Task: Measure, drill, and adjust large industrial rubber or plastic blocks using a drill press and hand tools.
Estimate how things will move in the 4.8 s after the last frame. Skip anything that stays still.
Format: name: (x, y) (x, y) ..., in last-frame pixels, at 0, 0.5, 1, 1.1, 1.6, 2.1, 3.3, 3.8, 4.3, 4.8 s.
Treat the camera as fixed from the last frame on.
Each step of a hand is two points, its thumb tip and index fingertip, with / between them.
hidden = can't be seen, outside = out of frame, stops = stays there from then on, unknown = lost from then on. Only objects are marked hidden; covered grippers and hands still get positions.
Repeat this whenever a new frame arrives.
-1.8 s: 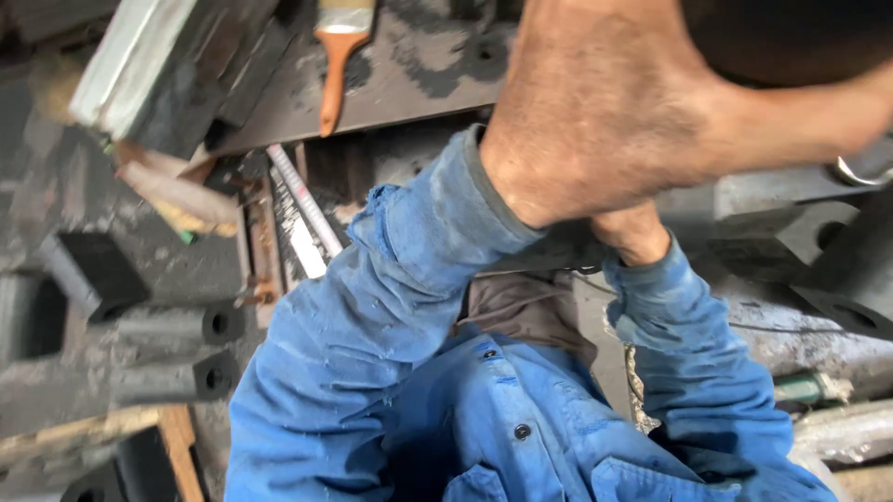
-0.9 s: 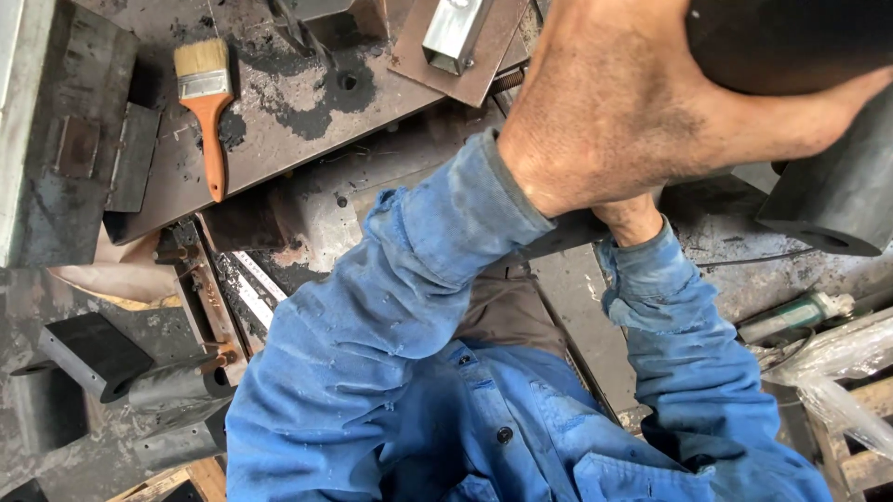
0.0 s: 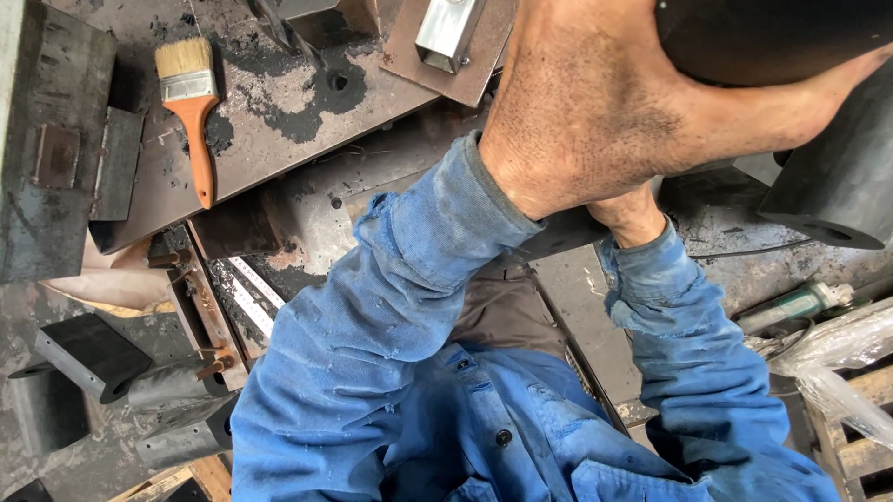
black rubber block with two drilled holes: (561, 230) (561, 230) (561, 230) (561, 230) (561, 230) (561, 230) (520, 156) (512, 174) (520, 208) (514, 242)
green electric die grinder: hidden hidden hidden hidden (847, 189) (860, 77) hidden (612, 50) (656, 60) (634, 125)
left hand: (750, 66)/(860, 34) (788, 103)/outside outside outside outside (889, 58)/outside (552, 210)/(572, 181) (549, 232)/(573, 200) (512, 258)/(497, 227) (415, 225)/(368, 189)
right hand: (554, 164)/(579, 107) (552, 165)/(571, 113) (736, 175)/(685, 113) (790, 164)/(737, 114) (759, 181)/(851, 102) (824, 149)/(845, 71) unknown

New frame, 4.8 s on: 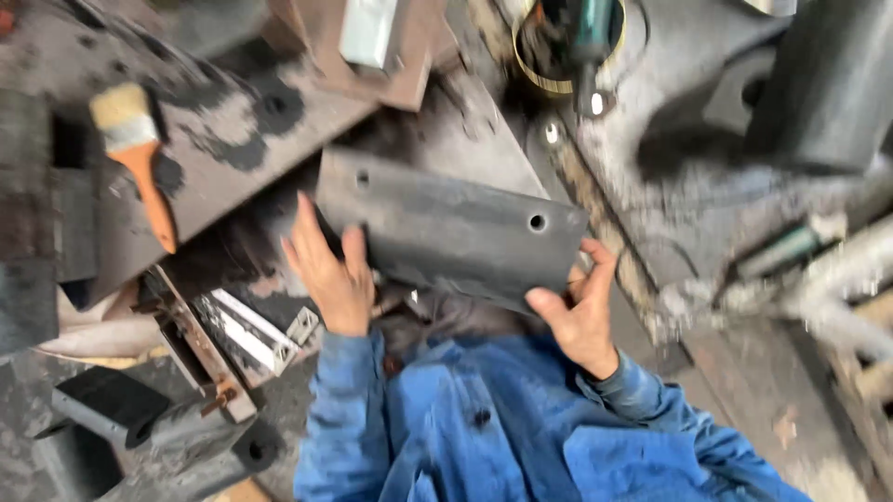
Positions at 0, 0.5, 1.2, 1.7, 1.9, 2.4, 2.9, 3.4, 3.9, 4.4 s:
black rubber block with two drilled holes: (449, 230) (425, 241) (397, 263) (407, 261) (404, 268) (419, 250) stops
white measuring tape strip: (254, 319) (254, 319) (223, 298) (213, 272) (531, 214) (543, 201) (543, 197) stops
left hand: (356, 227)/(300, 200) (289, 264)/(241, 249) (253, 315)/(249, 324) (375, 412)/(380, 406) (436, 358)/(440, 353) (449, 343)/(451, 335) (455, 337)/(456, 335) stops
right hand: (540, 290)/(577, 239) (531, 323)/(553, 287) (530, 239)/(531, 235) (549, 232)/(521, 227) (553, 235)/(521, 220) (537, 226)/(530, 226) (542, 215)/(538, 217) stops

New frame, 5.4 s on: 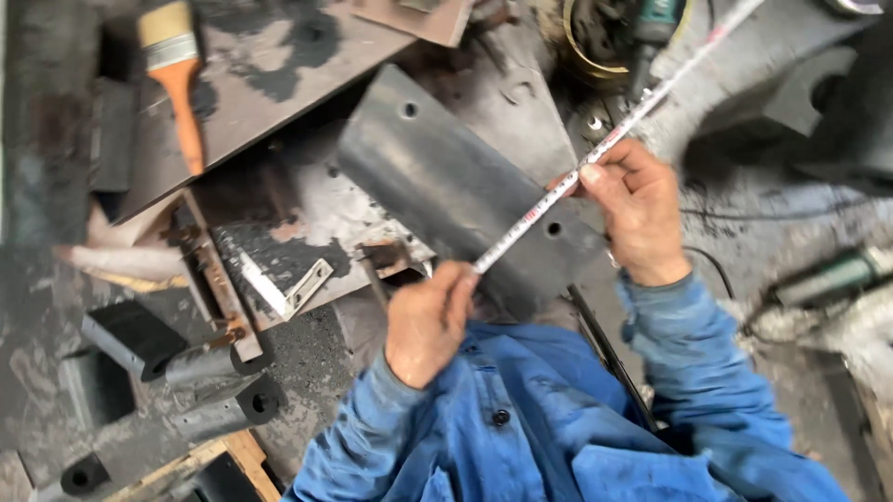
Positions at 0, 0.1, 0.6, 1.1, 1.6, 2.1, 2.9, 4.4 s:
black rubber block with two drilled holes: (467, 188) (467, 188) (467, 188) (463, 199) (463, 195) (494, 190) (493, 188) (525, 195)
white measuring tape strip: (614, 137) (574, 116) (489, 33) (470, 31) outside (612, 19) (613, 18) (18, 353)
left hand: (475, 279)/(474, 275) (433, 249)/(434, 246) (369, 182)/(368, 182) (366, 182)/(363, 180) (391, 153)/(391, 147) (416, 134)/(414, 131) (414, 133)/(411, 133) (241, 355)/(253, 344)
right hand: (597, 164)/(592, 159) (559, 140)/(557, 133) (473, 62)/(475, 63) (459, 115)/(441, 63) (494, 138)/(492, 75) (534, 70)/(525, 62) (529, 70)/(517, 68) (569, 156)/(566, 138)

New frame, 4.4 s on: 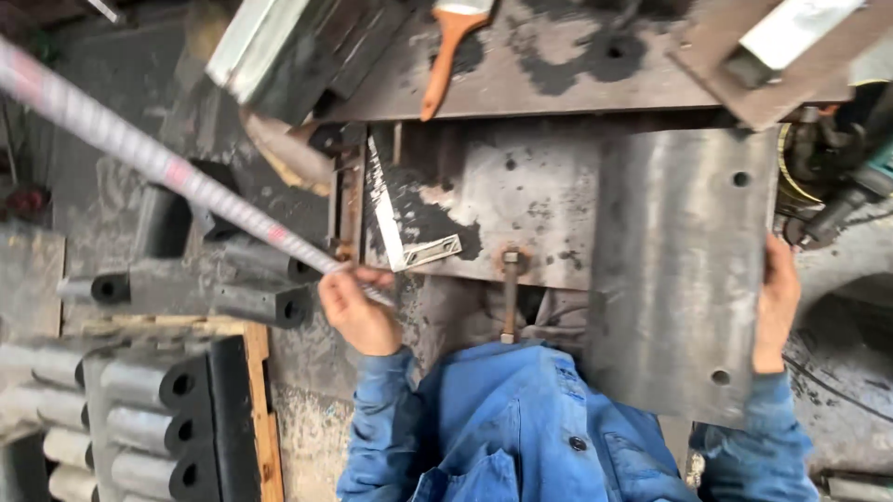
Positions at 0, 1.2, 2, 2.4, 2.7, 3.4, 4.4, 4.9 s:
black rubber block with two drilled holes: (679, 272) (610, 237) (697, 288) (697, 287) (714, 288) (709, 299) (691, 303) (705, 300)
white measuring tape strip: (181, 177) (384, 184) stops
left hand: (338, 273)/(351, 269) (589, 416)/(596, 319) (505, 128)/(475, 102) (534, 163)/(509, 125) (485, 110)/(456, 98) (503, 108)/(475, 111) (615, 152)/(630, 120) (505, 138)/(472, 116)
right hand: (744, 259)/(746, 238) (701, 141)/(707, 117) (859, 290)/(845, 270) (862, 274)/(839, 248) (848, 271)/(829, 260) (840, 276)/(832, 261) (825, 283)/(820, 284) (837, 278)/(827, 260)

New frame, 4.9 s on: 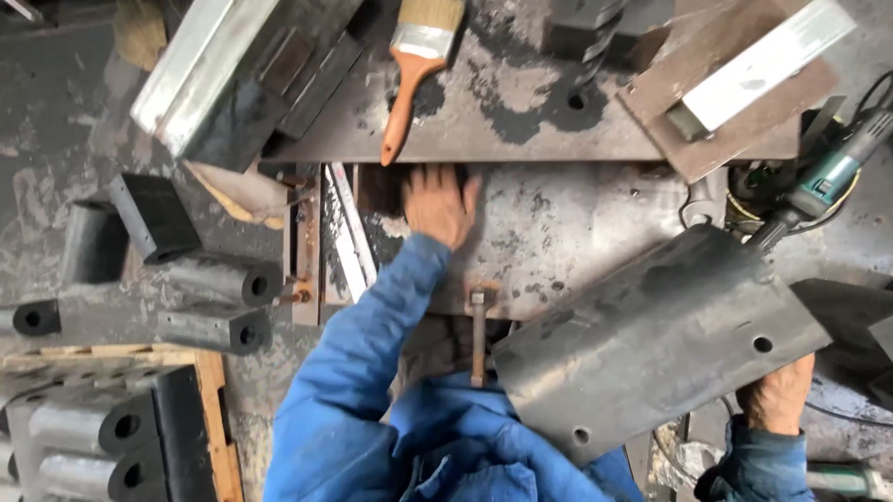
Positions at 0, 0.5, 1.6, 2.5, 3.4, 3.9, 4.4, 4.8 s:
black rubber block with two drilled holes: (659, 342) (652, 328) (645, 320) (682, 290) (580, 245) (549, 232) (498, 217) (497, 188)
left hand: (477, 179)/(444, 153) (438, 167)/(436, 173) (519, 443)/(503, 432) (555, 372)/(527, 296) (464, 197)/(455, 209) (428, 232)/(361, 210) (362, 213)/(361, 172) (384, 185)/(330, 175)
right hand: (773, 332)/(765, 313) (744, 328)/(746, 311) (793, 308)/(758, 284) (853, 377)/(826, 312) (700, 232)/(706, 224) (656, 241)/(673, 198) (672, 196)/(664, 153) (640, 162)/(633, 178)

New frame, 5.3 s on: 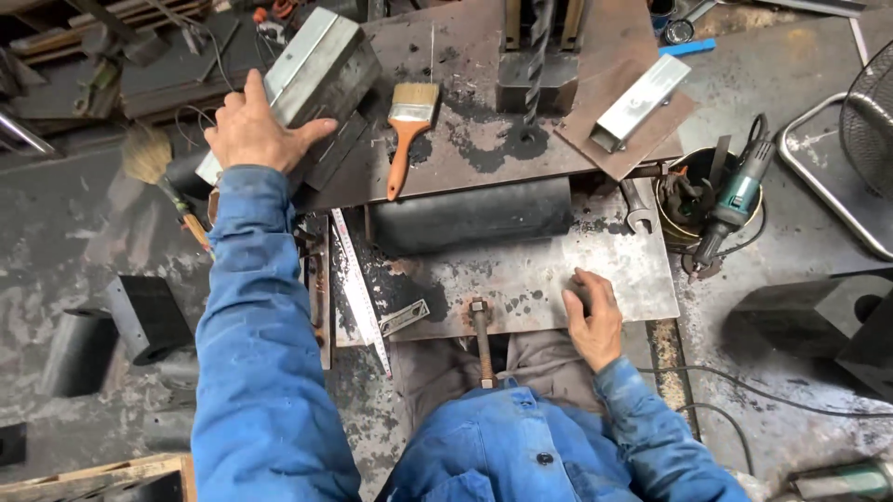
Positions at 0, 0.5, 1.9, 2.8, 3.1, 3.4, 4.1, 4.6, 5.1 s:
large galvanized steel tube jig: (304, 95) (360, 213) (502, 261) (492, 261) (486, 260) (479, 266) stops
rusty plate with square tube handle: (635, 106) (635, 106) (635, 106) (635, 106) (635, 106) (635, 106) (626, 112) (628, 215) (592, 214)
left hand: (329, 128)/(242, 68) (374, 277)/(313, 198) (481, 309)/(468, 247) (499, 388)/(492, 398) (498, 383)/(499, 392) (490, 381)/(492, 389) (491, 379)/(499, 385) (477, 379)/(498, 379) (486, 390)/(495, 391)
right hand: (570, 291)/(580, 270) (571, 299)/(587, 274) (561, 294)/(571, 263) (558, 301)/(572, 264) (550, 298)/(564, 260) (583, 264)/(592, 237) (660, 140)/(622, 85) (666, 226)/(640, 193) (589, 232)/(603, 203)

